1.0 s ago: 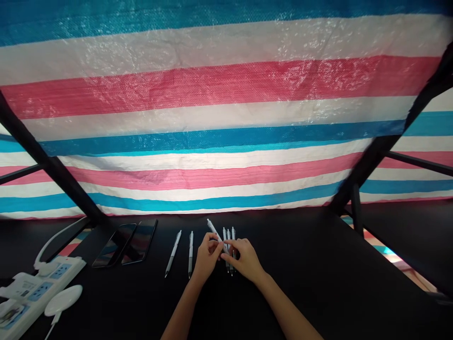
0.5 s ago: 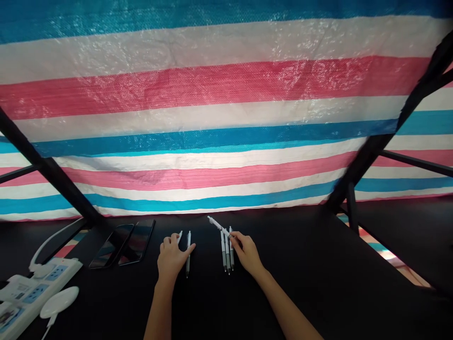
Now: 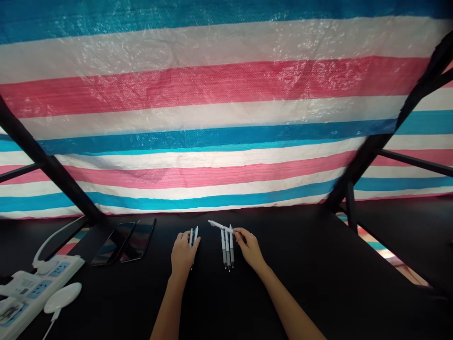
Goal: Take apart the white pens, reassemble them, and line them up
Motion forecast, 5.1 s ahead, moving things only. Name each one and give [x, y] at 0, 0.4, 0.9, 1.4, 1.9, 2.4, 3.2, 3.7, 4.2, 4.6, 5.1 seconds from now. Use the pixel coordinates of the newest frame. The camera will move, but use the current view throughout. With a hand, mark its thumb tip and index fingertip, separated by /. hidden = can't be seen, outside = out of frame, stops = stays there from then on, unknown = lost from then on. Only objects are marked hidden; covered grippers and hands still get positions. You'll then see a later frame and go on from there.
white pen with gray grip: [225, 229] [219, 239] [217, 238] [215, 238] [223, 243] [221, 243] [207, 234] [206, 234] [208, 234] [209, 235] [212, 237]
left hand: [197, 236]/[193, 233] [212, 236]/[215, 228] [217, 235]/[221, 236] [214, 233]/[216, 235] [225, 241]/[228, 240] [221, 238]/[224, 240] [204, 229]/[206, 229] [203, 229]/[204, 229] [206, 230]/[207, 230] [207, 230]/[208, 230] [211, 231]/[210, 234]
right hand: [236, 232]/[231, 232] [230, 236]/[229, 249] [228, 236]/[225, 248] [229, 240]/[223, 242] [234, 231]/[235, 253] [235, 235]/[235, 248] [223, 246]/[223, 234] [228, 237]/[225, 245] [227, 239]/[224, 238] [226, 242]/[226, 233] [228, 241]/[227, 232]

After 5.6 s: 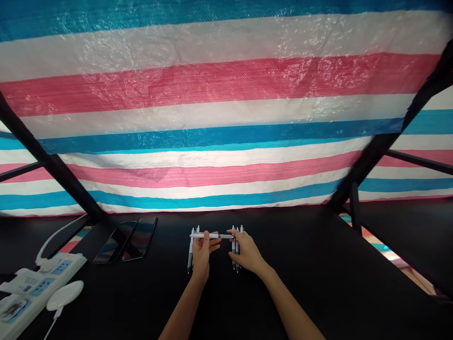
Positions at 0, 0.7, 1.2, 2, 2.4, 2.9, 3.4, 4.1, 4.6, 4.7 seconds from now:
left hand: [210, 230]/[210, 232] [214, 231]/[214, 234] [201, 227]/[205, 232] [203, 228]/[206, 231] [207, 228]/[209, 232] [217, 231]/[215, 234] [219, 233]/[217, 233] [213, 231]/[212, 232] stops
right hand: [231, 252]/[226, 232] [229, 242]/[227, 238] [236, 235]/[232, 234] [237, 235]/[233, 234] [236, 236]/[232, 234] [232, 238]/[229, 237] [232, 237]/[228, 243] [234, 236]/[233, 239] [234, 238]/[233, 235] [235, 236]/[234, 239]

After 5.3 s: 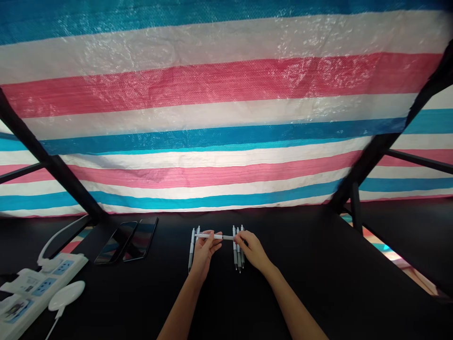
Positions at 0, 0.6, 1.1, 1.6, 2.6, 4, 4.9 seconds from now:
white pen with gray grip: [216, 236] [214, 235] [215, 236] [215, 236] [218, 246] [220, 252] [216, 251]
left hand: [214, 231]/[213, 232] [213, 230]/[211, 232] [214, 231]/[213, 232] [215, 232]/[214, 232] [218, 234]/[207, 220] [220, 236]/[215, 222] [217, 234]/[213, 221]
right hand: [235, 236]/[235, 243] [234, 238]/[233, 237] [235, 235]/[235, 243] [235, 236]/[236, 246] [241, 229]/[240, 243] stops

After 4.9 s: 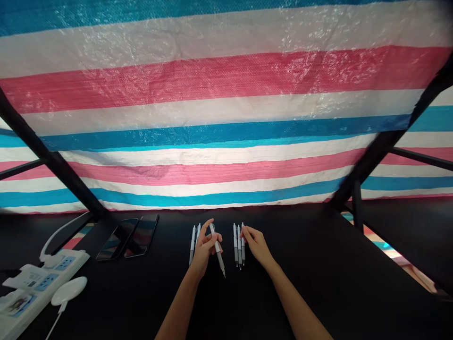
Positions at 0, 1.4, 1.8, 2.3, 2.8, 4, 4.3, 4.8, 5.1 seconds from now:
white pen with gray grip: [217, 248] [213, 245] [191, 240] [193, 243] [194, 244] [191, 246] stops
white pen with gray grip: [235, 246] [235, 246] [236, 245] [233, 245] [234, 239] [217, 240] [218, 239] [221, 236] [220, 234]
white pen with gray grip: [197, 241] [197, 241] [197, 241] [198, 245] [201, 243] [202, 228] stops
left hand: [218, 231]/[213, 218] [214, 229]/[202, 214] [196, 230]/[190, 219] [198, 234]/[196, 224] [200, 231]/[198, 221] [215, 229]/[218, 232] [213, 228]/[218, 229] [218, 229]/[219, 232] [217, 229]/[218, 231]
right hand: [243, 226]/[241, 240] [242, 226]/[241, 240] [234, 235]/[238, 243] [231, 243]/[236, 248] [236, 234]/[236, 242] [220, 244]/[223, 257] [221, 246]/[221, 251] [228, 241]/[230, 241] [234, 233]/[233, 244]

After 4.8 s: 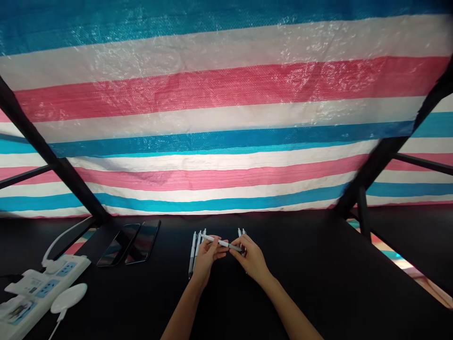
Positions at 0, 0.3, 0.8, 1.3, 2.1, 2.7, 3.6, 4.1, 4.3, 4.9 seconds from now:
white pen with gray grip: [222, 243] [222, 241] [222, 241] [222, 241] [222, 241] [221, 242] [207, 240] [207, 239] [207, 240] [217, 241]
left hand: [220, 236]/[220, 238] [218, 235]/[220, 237] [218, 235]/[220, 238] [218, 236]/[220, 238] [218, 235]/[220, 238] [219, 235]/[219, 240] [204, 232]/[208, 244] [204, 231]/[208, 244] [205, 231]/[209, 245] [216, 234]/[215, 245]
right hand: [230, 248]/[232, 249] [236, 240]/[235, 251] [237, 239]/[233, 251] [236, 240]/[232, 246] [234, 246]/[237, 249] [234, 245]/[236, 249] [243, 240]/[241, 240] [242, 241]/[241, 241] stops

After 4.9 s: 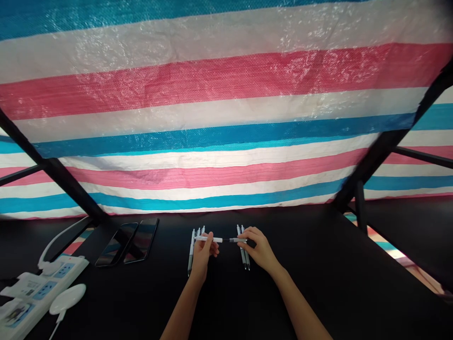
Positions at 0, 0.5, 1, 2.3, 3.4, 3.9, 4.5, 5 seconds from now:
left hand: [214, 232]/[214, 243] [220, 235]/[218, 241] [220, 235]/[220, 239] [214, 233]/[216, 233] [215, 233]/[217, 234] [215, 233]/[218, 234] [216, 234]/[219, 234] [218, 234]/[219, 237]
right hand: [238, 240]/[238, 240] [236, 242]/[235, 241] [235, 242]/[234, 242] [239, 238]/[239, 245] [237, 239]/[237, 243] [237, 240]/[238, 245] [237, 240]/[238, 245] [238, 239]/[243, 252]

